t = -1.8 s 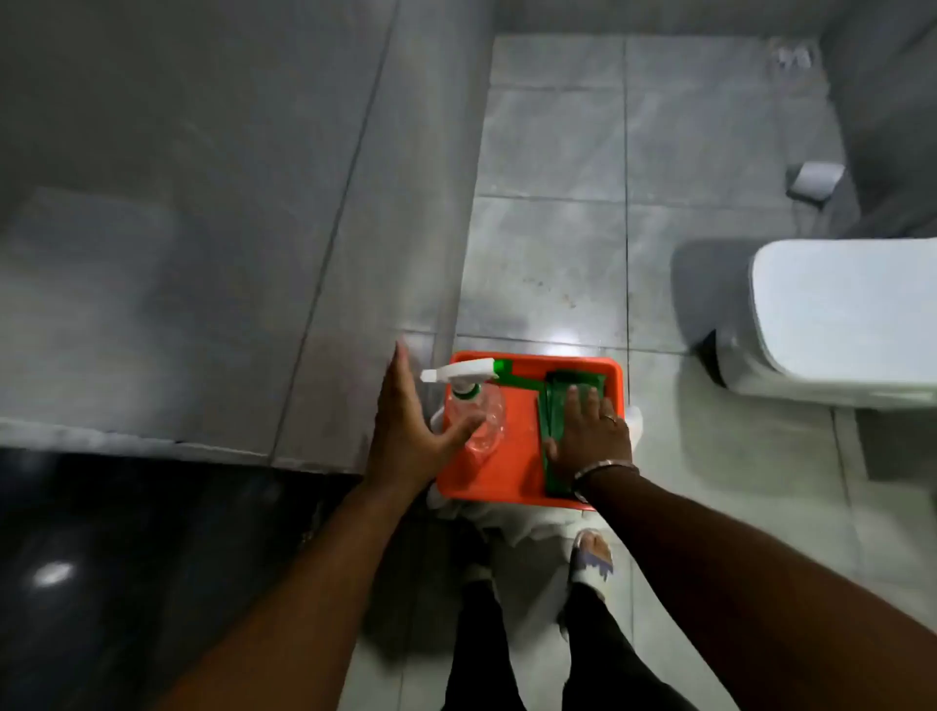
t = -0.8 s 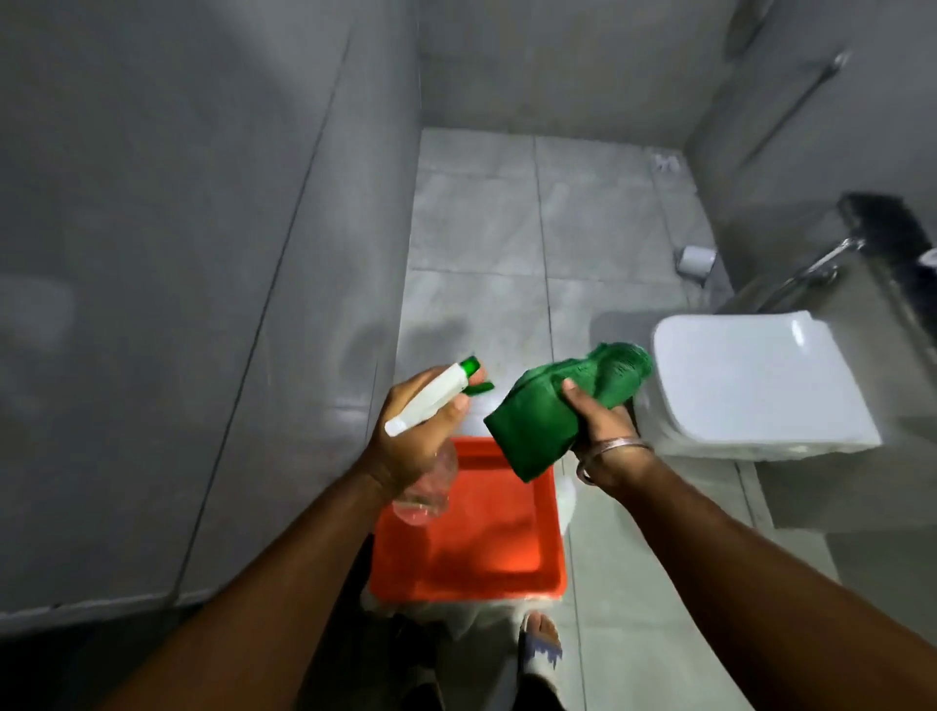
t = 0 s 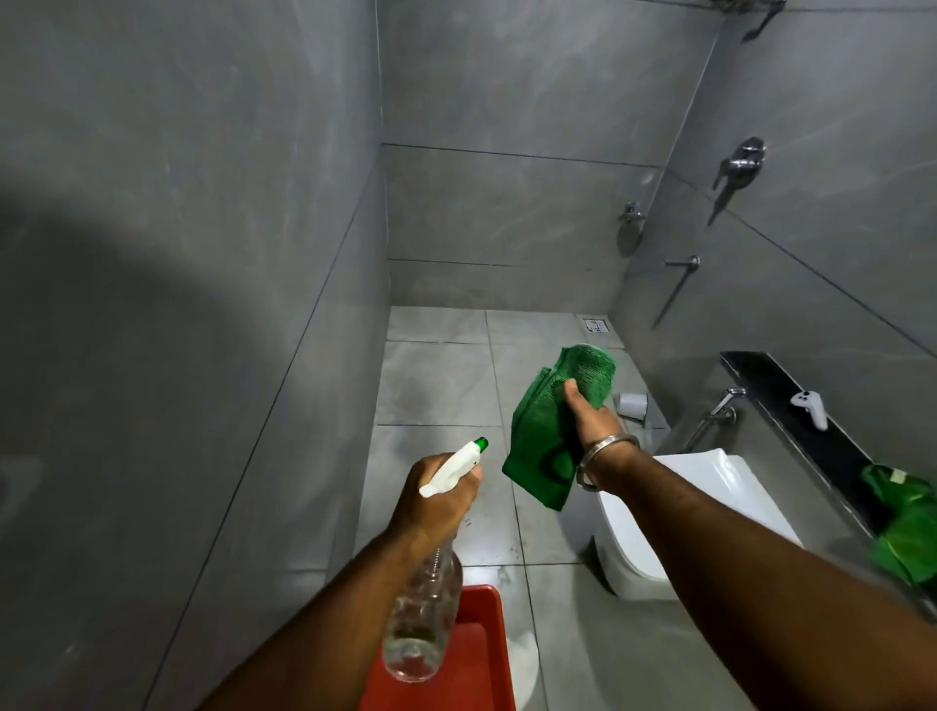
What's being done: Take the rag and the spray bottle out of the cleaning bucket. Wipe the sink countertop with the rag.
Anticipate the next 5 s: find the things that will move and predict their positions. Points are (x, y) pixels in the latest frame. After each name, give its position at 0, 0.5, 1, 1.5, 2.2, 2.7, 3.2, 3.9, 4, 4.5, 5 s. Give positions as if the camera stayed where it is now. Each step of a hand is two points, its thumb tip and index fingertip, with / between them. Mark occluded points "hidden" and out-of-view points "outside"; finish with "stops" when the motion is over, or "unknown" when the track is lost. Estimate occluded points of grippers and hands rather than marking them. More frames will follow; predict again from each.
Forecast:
green rag: (553, 425) (537, 505) (509, 581) outside outside outside outside outside outside outside outside
clear spray bottle with white and green trigger: (429, 579) (407, 614) (392, 644) (391, 663) stops
left hand: (479, 468)/(476, 481) (432, 560)/(420, 533) (407, 633)/(356, 591) outside outside outside outside outside outside outside outside
right hand: (560, 377)/(551, 403) (542, 458)/(529, 476) (496, 554)/(490, 562) outside outside outside outside outside outside outside outside

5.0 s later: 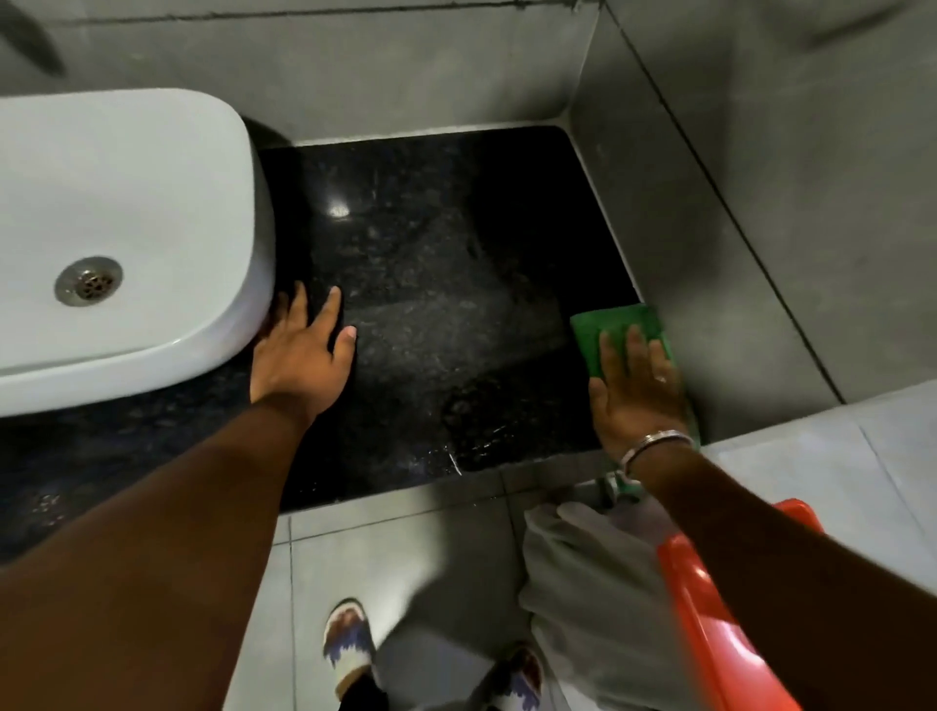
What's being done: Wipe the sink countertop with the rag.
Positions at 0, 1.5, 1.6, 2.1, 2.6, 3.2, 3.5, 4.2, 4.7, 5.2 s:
green rag: (630, 367) (443, 425) (446, 430) (93, 494) (103, 498) (23, 499) outside outside outside outside
left hand: (346, 329)/(329, 289) (340, 365)/(346, 330) (256, 417)/(262, 388) outside outside outside outside outside outside outside
right hand: (603, 378)/(621, 338) (421, 482)/(421, 424) (418, 476)/(426, 421) (15, 549)/(72, 470) (50, 550)/(115, 484) outside/(15, 496) outside outside outside outside

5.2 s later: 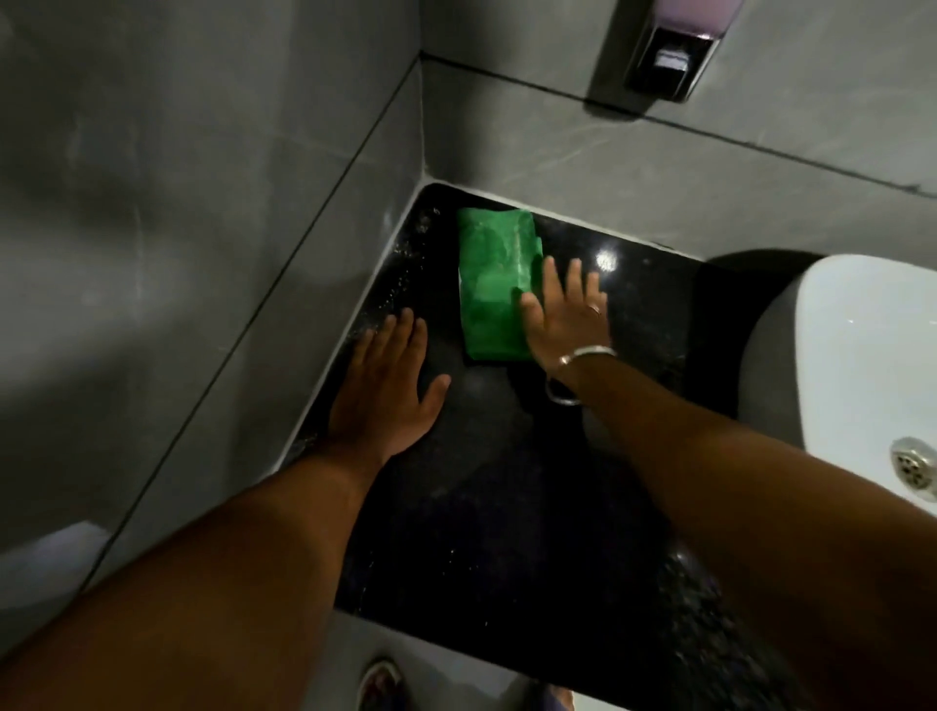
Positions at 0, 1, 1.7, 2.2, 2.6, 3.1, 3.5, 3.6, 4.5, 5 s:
green rag: (498, 283) (422, 353) (414, 376) (423, 350) (364, 499) (378, 515) (443, 383) (459, 331) (627, 604) (447, 552)
left hand: (443, 376)/(415, 320) (455, 331)/(409, 291) (439, 352)/(378, 317) (452, 337)/(405, 294) (400, 473)/(356, 420) (385, 472)/(316, 454) (471, 364)/(427, 320) (481, 310)/(437, 271) (651, 670)/(616, 578) (477, 605)/(450, 526)
right hand: (528, 297)/(554, 266) (559, 323)/(571, 283) (559, 329)/(572, 287) (555, 326)/(571, 285) (552, 329)/(570, 289) (555, 326)/(573, 286) stops

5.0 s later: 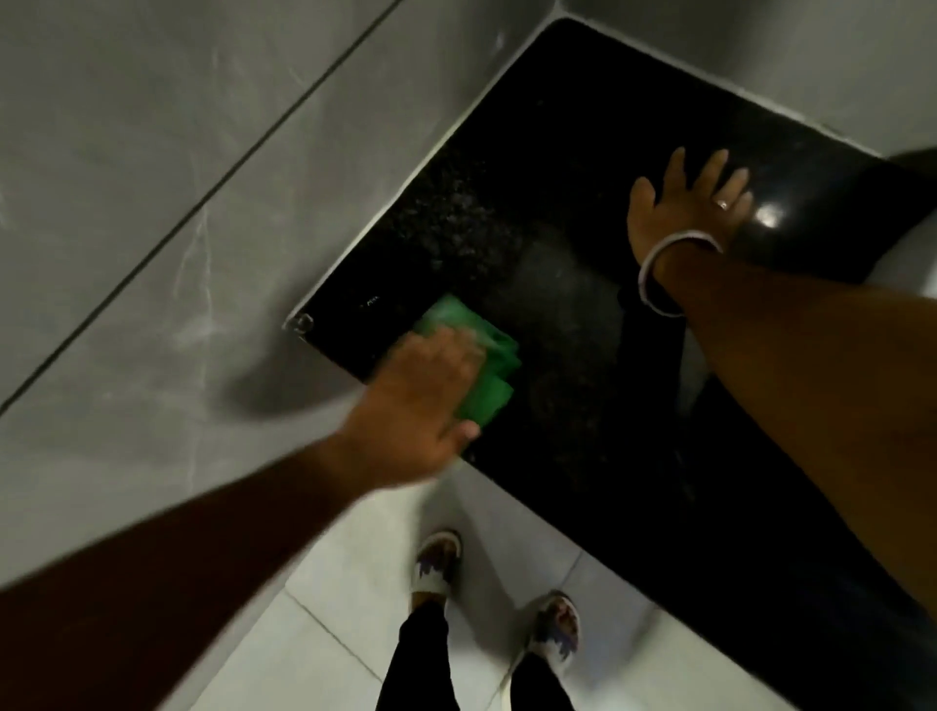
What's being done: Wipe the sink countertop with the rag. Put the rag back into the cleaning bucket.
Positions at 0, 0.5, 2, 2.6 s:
green rag: (461, 367) (564, 523) outside outside
left hand: (475, 418)/(471, 348) (489, 518)/(502, 462) outside outside
right hand: (642, 186)/(680, 156) (586, 528)/(582, 439) outside outside

